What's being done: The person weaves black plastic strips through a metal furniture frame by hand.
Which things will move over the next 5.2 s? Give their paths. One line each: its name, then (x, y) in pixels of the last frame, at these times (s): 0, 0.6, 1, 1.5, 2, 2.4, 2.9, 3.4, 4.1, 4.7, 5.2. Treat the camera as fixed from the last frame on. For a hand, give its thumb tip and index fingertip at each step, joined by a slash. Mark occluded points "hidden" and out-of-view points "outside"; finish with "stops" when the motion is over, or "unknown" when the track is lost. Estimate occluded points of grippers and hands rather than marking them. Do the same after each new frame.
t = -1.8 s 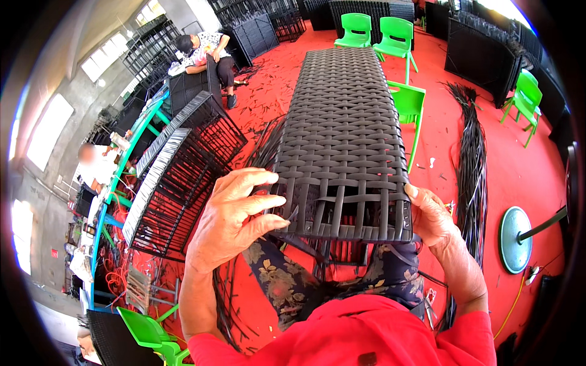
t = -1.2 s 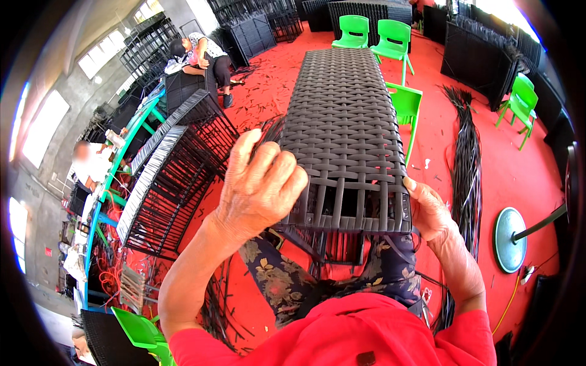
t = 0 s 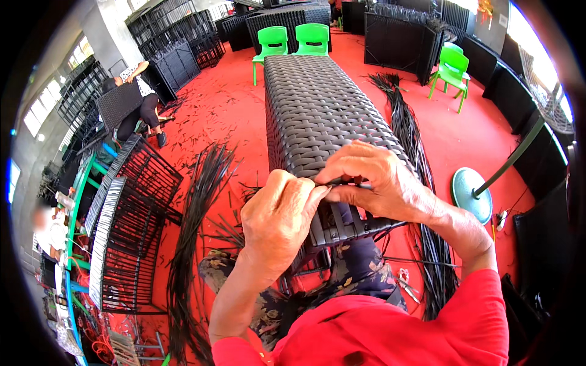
black woven furniture frame: (328, 142) (305, 155) (295, 153) (301, 152) (309, 149) (321, 145) (321, 145) (311, 148) (321, 145) (308, 149) (300, 149)
black plastic weaving strip: (325, 186) (342, 190) (345, 191) (315, 209) (301, 211) (305, 206) (294, 201) (292, 202) (295, 207) (270, 211) (259, 215)
left hand: (319, 190)/(312, 189) (304, 220)/(303, 206) (318, 219)/(308, 202) (304, 229)/(293, 223) (271, 221)/(272, 228) (285, 217)/(284, 215) (282, 214)/(277, 208) (273, 220)/(273, 216) (281, 222)/(277, 215) (251, 207)/(253, 209) (246, 218)/(243, 212)
right hand: (332, 198)/(327, 182) (356, 188)/(352, 181) (356, 187)/(354, 180) (355, 187)/(352, 181) (357, 191)/(355, 182) (351, 203)/(357, 192) (321, 204)/(329, 194) (311, 202)/(319, 201) (315, 218)/(312, 202) (303, 219)/(301, 212) (290, 219)/(286, 212)

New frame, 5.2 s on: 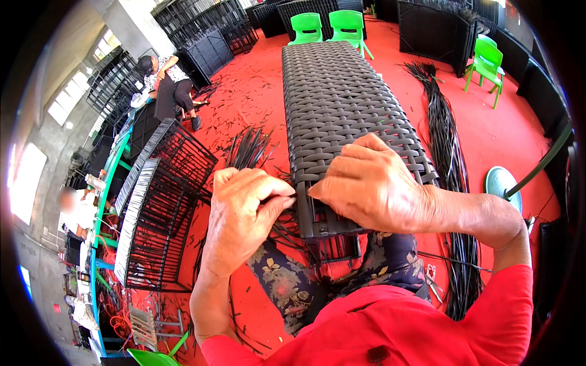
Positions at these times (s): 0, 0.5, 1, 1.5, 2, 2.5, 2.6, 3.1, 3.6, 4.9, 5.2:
black woven furniture frame: (346, 128) (339, 127) (336, 138) (318, 140) (311, 136) (325, 127) (327, 126) (329, 123) (327, 120) (354, 115) (352, 115)
black plastic weaving strip: (301, 193) (291, 189) (279, 201) (267, 206) (325, 195) (377, 191) (375, 192) (373, 195) (371, 185) (377, 182) (373, 185)
left hand: (287, 196)/(285, 189) (277, 191)/(273, 186) (272, 198)/(261, 185) (261, 209)/(243, 190) (297, 206)/(299, 167) (335, 198)/(330, 171) (336, 198)/(329, 171) (335, 203)/(329, 176) (347, 194)/(339, 162) (373, 185)/(368, 154) (379, 201)/(367, 153)
right hand: (333, 199)/(330, 192) (360, 174)/(352, 159) (423, 183)/(406, 197) (392, 168)/(387, 190) (384, 165)/(377, 187) (389, 183)/(363, 190) (388, 182)/(361, 193) (387, 174)/(357, 188) (389, 162)/(354, 176) (383, 171)/(355, 178) (380, 171)/(349, 176)

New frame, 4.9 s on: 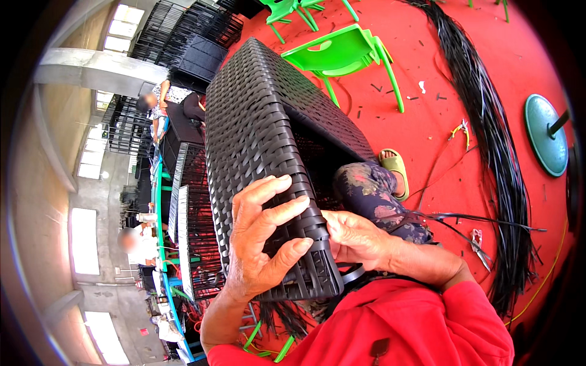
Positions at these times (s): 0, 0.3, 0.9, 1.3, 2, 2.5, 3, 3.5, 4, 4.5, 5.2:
black woven furniture frame: (275, 156) (272, 156) (278, 156) (278, 157) (272, 160) (267, 161) (265, 164) (261, 180) (257, 191) (260, 185) (276, 179)
black plastic weaving strip: (318, 233) (314, 238) (314, 228) (314, 228) (310, 235) (294, 237) (299, 242) (229, 261) (241, 258) (241, 258) (249, 254)
left hand: (311, 241)/(300, 203) (318, 260)/(299, 203) (297, 251)/(306, 228) (296, 241)/(310, 220) (302, 238)/(298, 234) (286, 242)/(280, 235) (286, 239)/(284, 235) (221, 260)/(217, 253) (228, 269)/(221, 261) (231, 268)/(222, 260) (255, 262)/(244, 251)
right hand: (327, 217)/(297, 230) (325, 215)/(293, 225) (316, 209)/(308, 230) (319, 211)/(306, 229) (311, 220)/(310, 243) (297, 228)/(283, 248) (311, 193)/(284, 242) (322, 193)/(315, 212) (322, 190)/(320, 193) (329, 189)/(330, 189) (351, 181)/(345, 190)

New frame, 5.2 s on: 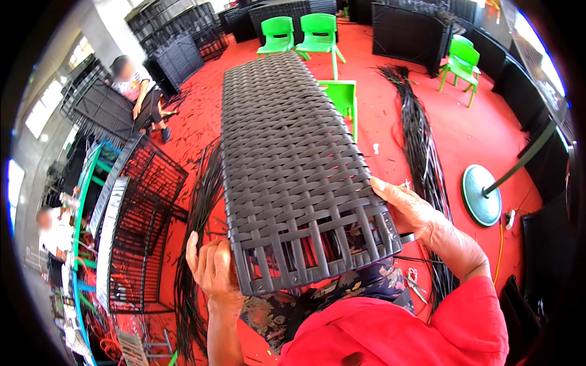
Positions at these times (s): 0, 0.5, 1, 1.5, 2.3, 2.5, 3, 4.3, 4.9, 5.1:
black woven furniture frame: (293, 169) (288, 170) (286, 169) (285, 159) (282, 164) (275, 173) (275, 168) (333, 191) (340, 177) (340, 168)
black plastic weaving strip: (240, 245) (233, 247) (213, 254) (214, 260) (192, 262) (187, 262) (240, 239) (416, 180) (409, 196) (386, 213)
left hand: (248, 254)/(229, 243) (249, 255)/(227, 246) (201, 262)/(197, 245) (315, 238)/(325, 213) (276, 233)/(267, 216) (170, 285)/(164, 276) (273, 267)/(270, 250) (315, 250)/(313, 245) (318, 259)/(317, 265) (311, 244)/(311, 259)
right hand: (373, 178)/(348, 194) (379, 215)/(368, 180) (369, 213)/(360, 189) (368, 223)/(356, 191) (366, 219)/(356, 191) (398, 217)/(392, 188) (319, 309)/(269, 237) (411, 207)/(400, 179) (413, 208)/(404, 181) (414, 214)/(398, 188)

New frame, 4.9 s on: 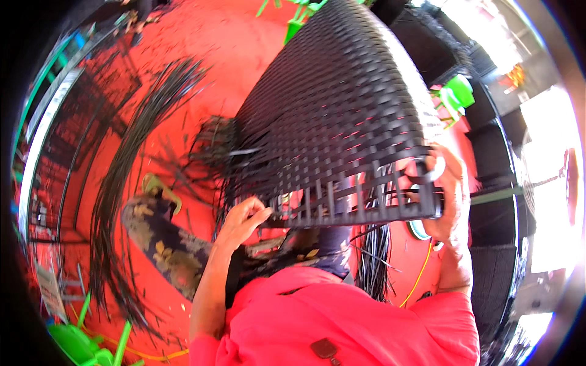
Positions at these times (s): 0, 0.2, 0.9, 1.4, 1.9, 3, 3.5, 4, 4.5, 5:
black woven furniture frame: (341, 128) (349, 119) (355, 116) (352, 116) (353, 115) (350, 117) (345, 119) stops
black plastic weaving strip: (385, 178) (351, 187) (246, 193) (385, 160) (380, 168) (361, 181) (352, 184) (325, 186) (330, 190) (323, 186)
left hand: (270, 212)/(265, 219) (266, 193)/(258, 210) (206, 172)/(200, 183) (365, 189)/(373, 173) (358, 174)/(362, 170) (338, 184)/(342, 179) (338, 199)/(336, 189) (314, 193)/(315, 187) (320, 199)/(317, 195) (308, 190)/(309, 188)
right hand: (415, 188)/(429, 157) (416, 194)/(424, 160) (418, 199)/(423, 163) (417, 199)/(421, 162) (418, 198)/(420, 162) (414, 193)/(427, 165) (414, 191)/(433, 161) (422, 186)/(434, 161) stops

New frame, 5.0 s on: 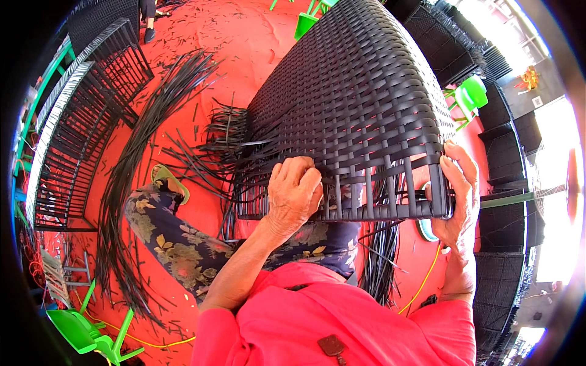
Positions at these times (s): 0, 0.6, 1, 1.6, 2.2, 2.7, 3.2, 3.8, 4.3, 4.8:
black woven furniture frame: (351, 115) (350, 121) (345, 123) (341, 126) (345, 122) (356, 109) (358, 109) (370, 109) (356, 122) (351, 129)
black plastic weaving strip: (330, 180) (315, 190) (316, 185) (293, 192) (284, 185) (285, 188) (293, 188) (407, 170) hidden hidden
left hand: (315, 184)/(315, 182) (305, 210)/(304, 195) (308, 198)/(307, 193) (281, 207)/(282, 187) (268, 184)/(268, 182) (273, 188)/(271, 186) (275, 194)/(275, 188) (401, 182)/(398, 157) (312, 227)/(308, 190) (286, 208)/(289, 190)
right hand: (433, 183)/(444, 159) (438, 187)/(453, 162) (436, 186)/(454, 160) (444, 182)/(455, 160) (438, 187)/(452, 163) (431, 198)/(442, 159) (435, 186)/(447, 149) (430, 192)/(451, 167) (442, 187)/(459, 162) (450, 188)/(471, 168)

